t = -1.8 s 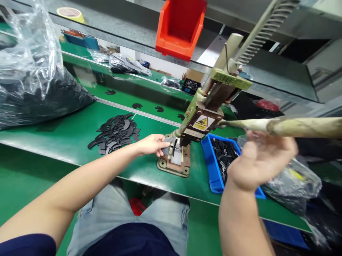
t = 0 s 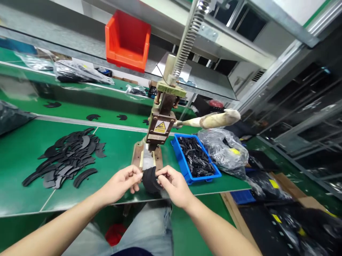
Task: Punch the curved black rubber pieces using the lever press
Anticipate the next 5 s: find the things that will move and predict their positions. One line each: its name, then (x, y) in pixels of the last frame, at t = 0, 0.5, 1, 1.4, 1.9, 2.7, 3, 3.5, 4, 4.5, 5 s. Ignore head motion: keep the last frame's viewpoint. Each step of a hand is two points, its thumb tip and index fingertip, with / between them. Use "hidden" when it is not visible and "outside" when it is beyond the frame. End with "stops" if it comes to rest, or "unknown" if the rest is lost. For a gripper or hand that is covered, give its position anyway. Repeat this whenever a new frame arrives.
tape-wrapped press lever: (208, 121) (208, 121) (208, 121) (208, 121) (208, 121) (208, 121) (208, 121) (208, 123) (183, 151) stops
small black clip: hidden hidden hidden hidden (195, 150) (147, 185) (147, 184) (147, 153) stops
left hand: (142, 175)/(138, 180) (136, 182)/(131, 188) (135, 181)/(131, 188) (135, 185)/(130, 190) (135, 184)/(130, 189) (142, 193)/(145, 183) (140, 189)/(144, 185) (141, 155)/(145, 154) (138, 153)/(143, 152) (95, 151)/(107, 147) (121, 148)/(114, 150)

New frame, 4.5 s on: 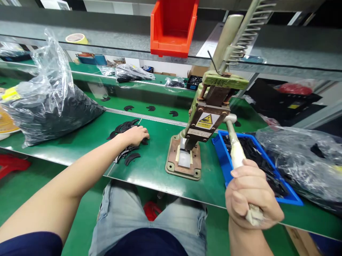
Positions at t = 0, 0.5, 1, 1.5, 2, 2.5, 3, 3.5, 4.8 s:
curved black rubber piece: hidden (156, 138) (180, 150) (182, 151) (182, 147) (183, 150) stops
curved black rubber piece: (132, 157) (132, 157) (132, 157) (132, 157) (132, 157) (132, 157) (141, 158) (153, 149) (177, 146)
left hand: (139, 141)/(148, 139) (159, 142)/(153, 142) (186, 148)/(178, 148) (188, 148)/(179, 147) (187, 150)/(183, 148) (132, 153)/(132, 149) (141, 162)/(147, 155) (153, 151)/(153, 149) (182, 147)/(177, 148)
right hand: (231, 189)/(235, 197) (235, 191)/(235, 198) (236, 192)/(235, 199) (238, 194)/(235, 200) (234, 190)/(234, 197) stops

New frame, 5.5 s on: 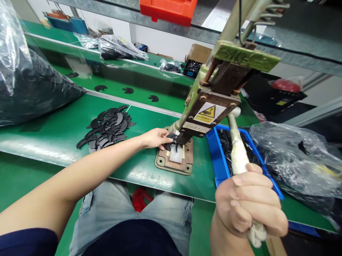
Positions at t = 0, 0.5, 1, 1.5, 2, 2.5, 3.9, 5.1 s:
tape-wrapped press lever: (240, 160) (241, 160) outside outside stops
small black clip: (177, 145) (177, 145) (174, 147) (170, 171) (171, 177) (168, 179) hidden hidden
curved black rubber piece: (177, 145) (177, 145) (172, 146) (167, 173) (166, 178) (161, 180) hidden hidden
curved black rubber piece: (170, 139) (170, 142) (166, 144) (160, 164) (159, 169) (160, 172) hidden hidden
left hand: (176, 142)/(168, 141) (176, 143)/(169, 143) (174, 143)/(167, 144) (169, 167)/(158, 167) (172, 173)/(159, 170) (163, 169)/(157, 157) (159, 165)/(154, 171) (158, 163)/(155, 166)
right hand: (241, 205)/(236, 210) (245, 208)/(236, 209) outside (163, 167)/(167, 166) (166, 174)/(166, 171) (166, 178)/(163, 176) (249, 124)/(254, 119) (236, 156)/(229, 158)

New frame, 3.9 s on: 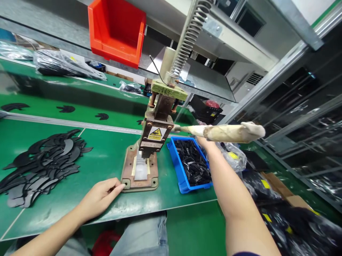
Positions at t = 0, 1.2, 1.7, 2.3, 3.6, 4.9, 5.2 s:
tape-wrapped press lever: (219, 132) (219, 132) (219, 132) (219, 132) (180, 161) stops
small black clip: hidden (178, 161) (133, 199) (135, 199) (137, 160) (140, 160) (140, 160)
curved black rubber piece: hidden hidden hidden hidden hidden (117, 159) (127, 161)
left hand: (123, 186)/(117, 194) (120, 183)/(118, 188) (130, 207)/(134, 196) (133, 202)/(131, 203) (131, 162)/(135, 159) (114, 162)/(116, 160) (130, 159)/(123, 156)
right hand: (190, 133)/(193, 128) (183, 159)/(180, 161) (140, 192)/(138, 192) (139, 194)/(135, 195) (177, 191)/(177, 197) (178, 193)/(179, 198) (179, 194)/(179, 199)

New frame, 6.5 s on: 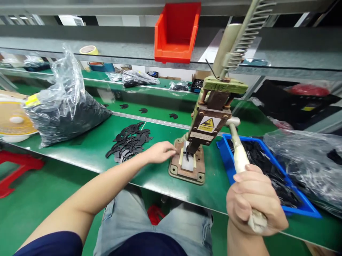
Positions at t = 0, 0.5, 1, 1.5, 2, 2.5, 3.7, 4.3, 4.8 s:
tape-wrapped press lever: (242, 161) (242, 159) (240, 160) (241, 160) (240, 159) (306, 108) (311, 118) stops
small black clip: (188, 153) (188, 153) (188, 153) (188, 153) (188, 153) (186, 153) (178, 175) (182, 182) (214, 171)
curved black rubber piece: (188, 151) (188, 151) (188, 151) (188, 151) (188, 151) (186, 152) (172, 172) (178, 185) (211, 173)
curved black rubber piece: hidden hidden (162, 147) (180, 149) (181, 151) (180, 152) (171, 169) (174, 182) (205, 171)
left hand: (175, 151)/(176, 152) (144, 140)/(141, 139) (165, 143)/(165, 145) (185, 149)/(179, 151) (187, 151)/(177, 152) (187, 150)/(176, 152) (173, 171)/(167, 173) (179, 177)/(175, 174) (175, 168)/(170, 173)
right hand: (236, 191)/(239, 200) (235, 191)/(239, 199) (237, 192)/(240, 201) (242, 195)/(240, 202) (241, 195)/(240, 202) (303, 147)/outside (177, 178)/(175, 172) (184, 187)/(181, 182) (220, 166)/(219, 167)

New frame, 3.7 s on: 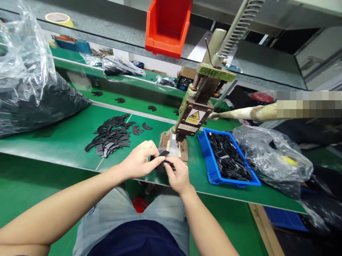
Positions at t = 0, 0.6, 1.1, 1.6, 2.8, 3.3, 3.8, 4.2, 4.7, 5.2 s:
small black clip: (167, 162) (171, 168) (198, 157) hidden hidden hidden hidden hidden hidden hidden
curved black rubber piece: (163, 159) (168, 169) (194, 159) hidden hidden hidden hidden hidden hidden hidden
curved black rubber piece: (160, 158) (163, 168) (190, 158) hidden hidden hidden hidden hidden hidden hidden
small black clip: hidden hidden hidden hidden hidden hidden (239, 156) (207, 174) (181, 174) (176, 177)
left hand: (163, 158)/(156, 161) (169, 163)/(164, 161) (163, 157)/(158, 162) (161, 161)/(158, 166) (161, 161)/(159, 164) (160, 163)/(158, 164) (159, 164)/(157, 168) (173, 178)/(171, 174) (182, 179)/(178, 176) (174, 169)/(170, 175)
right hand: (166, 165)/(164, 161) (172, 172)/(169, 168) (201, 153)/(201, 154) unknown

